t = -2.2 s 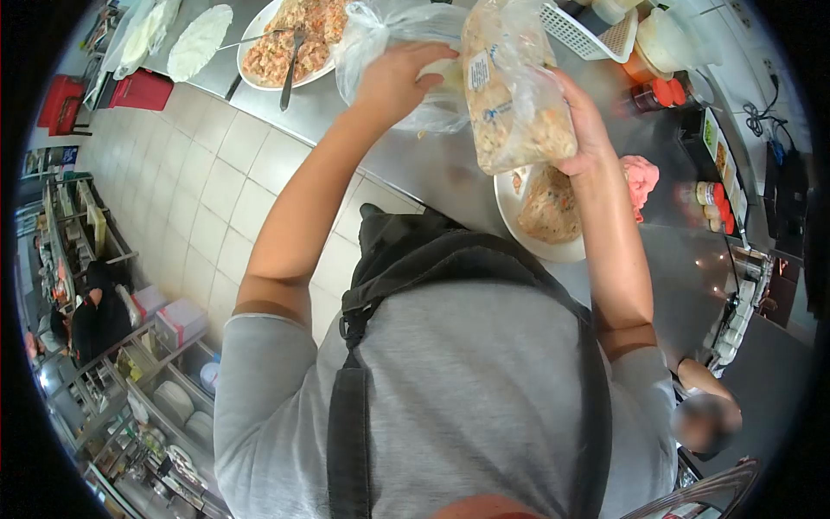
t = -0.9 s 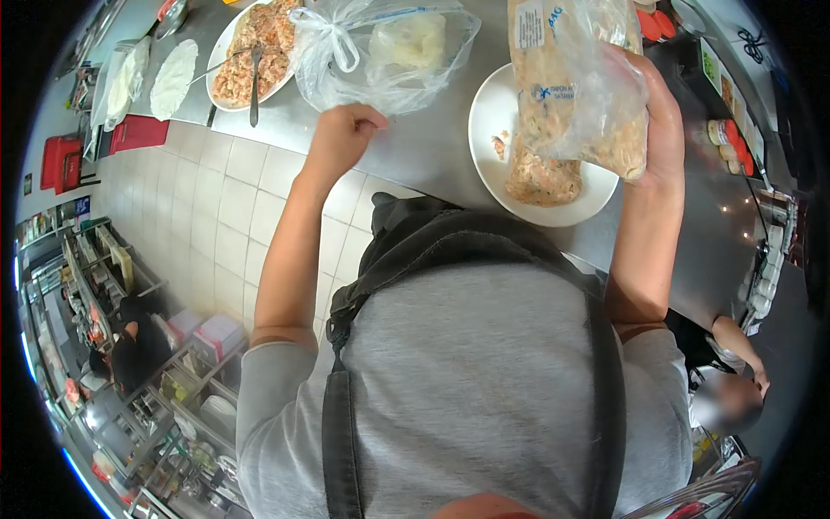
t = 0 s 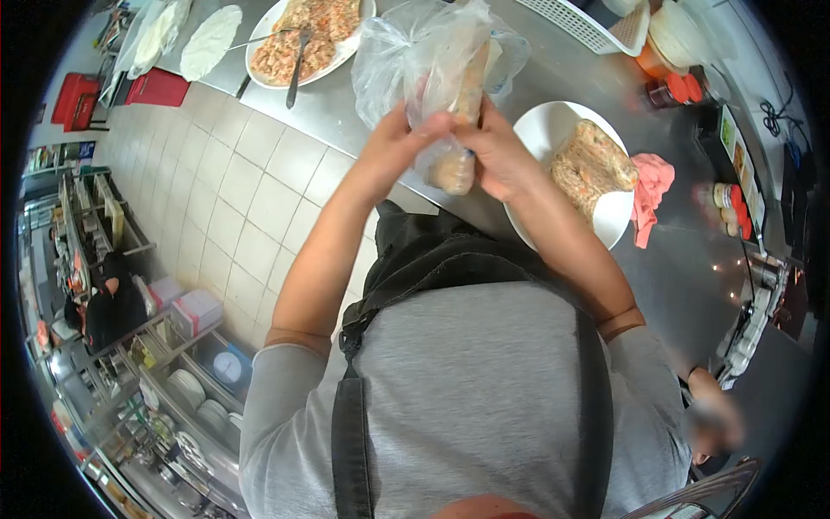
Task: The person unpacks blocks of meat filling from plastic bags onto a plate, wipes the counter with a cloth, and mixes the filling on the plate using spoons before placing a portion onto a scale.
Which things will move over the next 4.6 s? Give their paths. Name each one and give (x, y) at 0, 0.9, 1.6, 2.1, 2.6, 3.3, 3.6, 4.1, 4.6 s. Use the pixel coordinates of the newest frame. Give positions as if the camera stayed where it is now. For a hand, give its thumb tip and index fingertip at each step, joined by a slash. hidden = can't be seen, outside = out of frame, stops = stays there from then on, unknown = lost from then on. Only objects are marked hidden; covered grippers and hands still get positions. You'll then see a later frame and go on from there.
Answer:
clear plastic bag with blue print: (447, 93) (435, 134) (456, 116) (457, 107) (464, 93) (409, 147) (445, 126) (433, 115) (458, 127)
left hand: (437, 99)/(438, 93) (374, 78)/(383, 80) (433, 49)/(442, 37) (455, 56)/(458, 34) (447, 41)/(449, 43) (347, 100)/(417, 77) (331, 119)/(300, 67) (295, 105)/(256, 80) (321, 157)/(250, 91)
right hand: (438, 123)/(457, 80) (502, 83)/(493, 82) (487, 92)/(494, 74) (521, 55)/(507, 48) (473, 46)/(479, 35) (446, 76)/(420, 74) (481, 84)/(475, 75) (511, 86)/(495, 73) (536, 12)/outside

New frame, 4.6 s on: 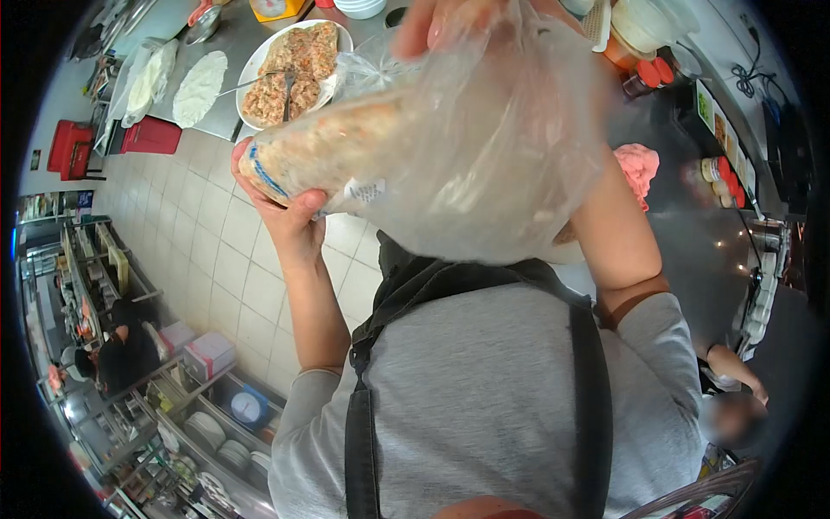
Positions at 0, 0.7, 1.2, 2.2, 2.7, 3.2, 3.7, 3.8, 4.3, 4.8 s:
clear plastic bag with blue print: (434, 149) (534, 156) (637, 178) (520, 167) (656, 164) (685, 190) (682, 209) (692, 214) (736, 238) (690, 158)
flat slab of meat filling: hidden hidden (537, 188) (522, 167) stops
left hand: (318, 191)/(247, 136) (516, 175)/(528, 117) (614, 197)/(647, 174) (516, 191)/(531, 167) (608, 152)/(624, 126) (617, 160)/(636, 145) (616, 208)/(629, 198) (643, 208)/(640, 193) (724, 224)/(717, 221) unknown
right hand: (481, 38)/(452, 26) (522, 31)/(514, 47) (702, 94)/(686, 78) (537, 197)/(533, 176) (717, 129)/(724, 120) (790, 187)/(792, 169) (774, 185)/(770, 179) (786, 199)/(780, 182) (627, 230)/(646, 206) (614, 228)/(636, 198)

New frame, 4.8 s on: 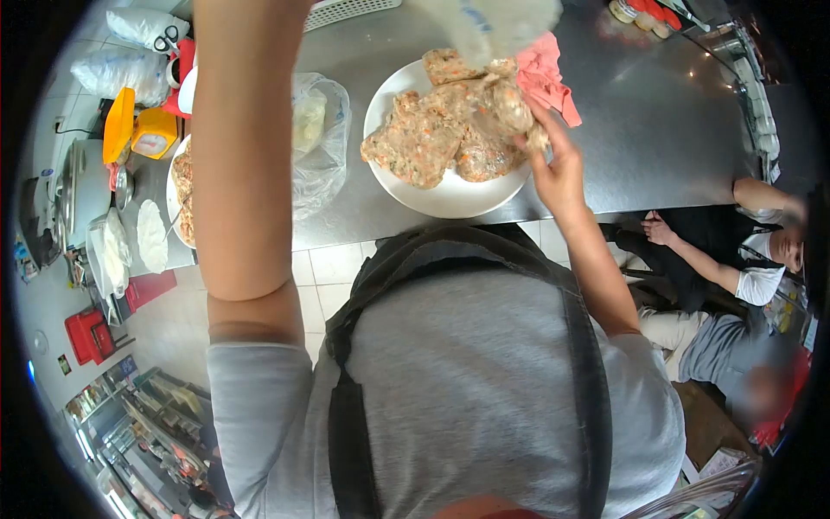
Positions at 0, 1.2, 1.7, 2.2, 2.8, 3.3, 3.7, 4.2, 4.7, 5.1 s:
clear plastic bag with blue print: (493, 23) (232, 153) (278, 152) (284, 221) (320, 206) hidden hidden hidden hidden hidden
large knotted clear plastic bag: (315, 140) (315, 140) (267, 163) (247, 214) (251, 213) (299, 246) (272, 320) (260, 365) (254, 347) (266, 343)
pink cloth: (547, 75) (547, 75) (547, 75) (547, 75) (547, 75) (534, 45) outside (319, 88) (292, 193) (292, 193)
frosty block of meat filling: (508, 109) (467, 109) (471, 109) (476, 109) (476, 109) (476, 109) (476, 109) (476, 109) (458, 145) (462, 142)
right hand: (524, 141)/(525, 97) (459, 153)/(452, 97) (416, 174)/(386, 147) (311, 212)/(307, 206) (332, 232)/(319, 206) (525, 71)/(515, 54) outside (263, 144)/(283, 98) (424, 122)/(423, 88) (434, 202)/(428, 178)

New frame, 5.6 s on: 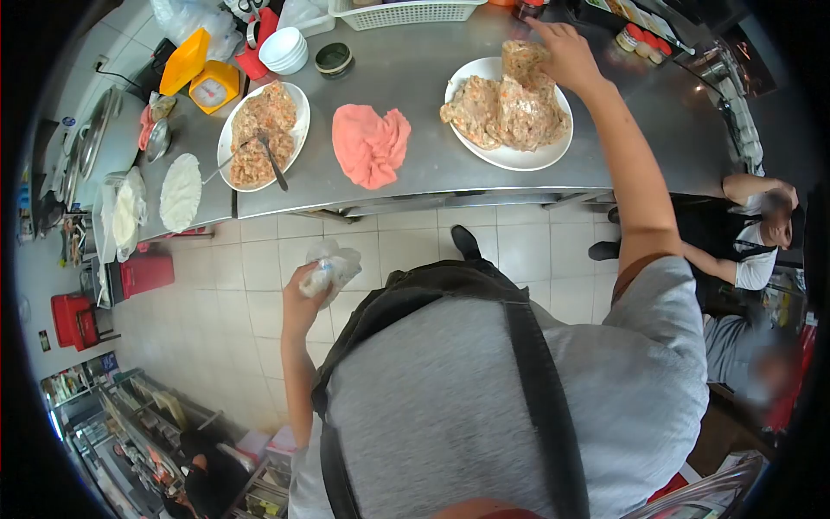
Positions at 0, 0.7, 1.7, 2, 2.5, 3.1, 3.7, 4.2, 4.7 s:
large knotted clear plastic bag: (331, 270) (333, 276) (329, 284) (325, 285) (322, 293) (319, 311) (317, 312) (326, 299) (381, 250)
round white plate: (508, 113) (508, 113) (508, 113) (508, 113) (508, 113) (508, 113) (508, 113) (507, 111) (616, 108)
pink cloth: (370, 144) (370, 144) (370, 144) (370, 144) (370, 144) (402, 117) (423, 151) (431, 157) (431, 157)
rectangular block of meat filling: (525, 61) (510, 66) (517, 67) (517, 67) (517, 67) (517, 67) (517, 67) (519, 69) (627, 79)
flat slab of meat filling: (473, 110) (473, 110) (468, 107) (470, 110) (482, 107) (482, 107) (482, 107) (477, 108) (590, 104)
frosty block of meat filling: (532, 114) (532, 114) (532, 114) (532, 114) (532, 114) (532, 114) (532, 114) (532, 116) (640, 117)
left hand: (329, 283)/(319, 264) (332, 291)/(320, 271) (329, 298)/(316, 278) (326, 301)/(313, 279) (322, 309)/(310, 288) (319, 325)/(305, 306) (313, 326)/(304, 307) (323, 312)/(314, 291) (382, 258)/(370, 239)
right hand: (542, 56)/(531, 16) (548, 76)/(529, 57) (480, 128)/(469, 115) (483, 111)/(481, 102) (430, 123)/(418, 97) (393, 115)/(393, 99) (411, 162)/(416, 136) (511, 150)/(498, 138) (622, 143)/(612, 131)

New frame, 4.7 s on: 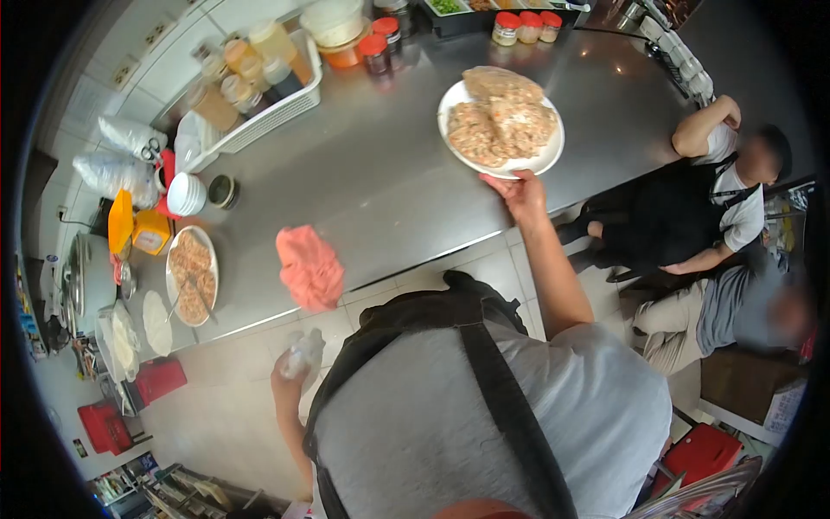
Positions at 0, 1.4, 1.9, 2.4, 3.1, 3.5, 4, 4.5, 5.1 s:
large knotted clear plastic bag: (303, 354) (329, 392) (326, 469) (309, 469) (318, 508) (246, 509) (185, 499) (154, 494) (137, 476)
round white plate: (501, 126) (657, 64) (657, 64) (657, 64) hidden hidden hidden hidden hidden
pink cloth: (310, 267) (301, 267) (322, 164) (529, 211) stops
left hand: (305, 362)/(294, 347) (332, 401)/(315, 390) (334, 474)/(322, 470) (314, 476)/(305, 471) (320, 510)/(323, 516) (356, 484)/(363, 488) (186, 500)/(189, 501) (152, 494)/(151, 491) (138, 481)/(134, 479)
right hand: (515, 167)/(505, 155) (314, 297)/(290, 272) (330, 148)/(321, 146) (500, 182)/(506, 183) (99, 344)/(84, 344) (171, 462)/(163, 468) (174, 487)/(170, 494) (157, 492)/(151, 497) (136, 471)/(137, 472)

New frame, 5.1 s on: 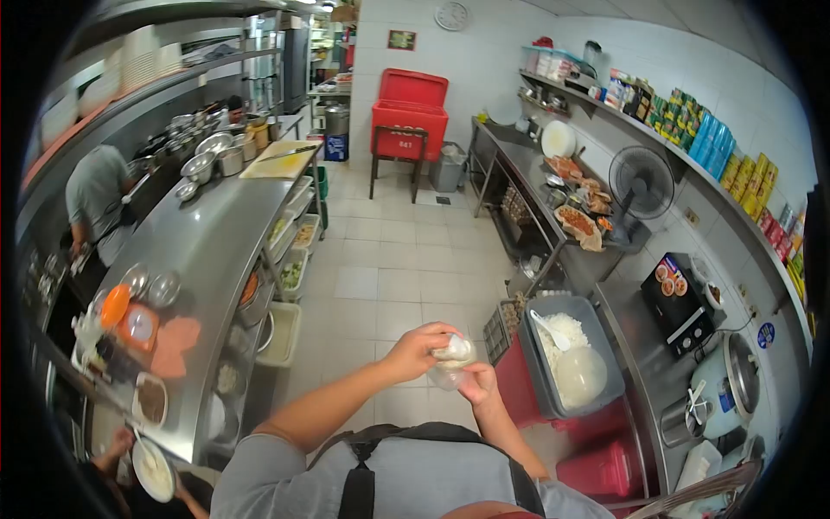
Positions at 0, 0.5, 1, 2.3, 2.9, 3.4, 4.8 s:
large knotted clear plastic bag: (453, 358) (485, 235) (447, 49) hidden hidden hidden hidden
left hand: (441, 358)/(455, 347) (478, 250)/(480, 239) (436, 49)/(444, 52) (430, 221)/(430, 220) (572, 284)/(578, 284) (635, 402)/(641, 406) unknown
right hand: (466, 360)/(451, 339) (508, 237)/(484, 233) (510, 183)/(496, 181) (549, 236)/(555, 241) (454, 452)/(462, 471) (368, 507)/(363, 512) unknown

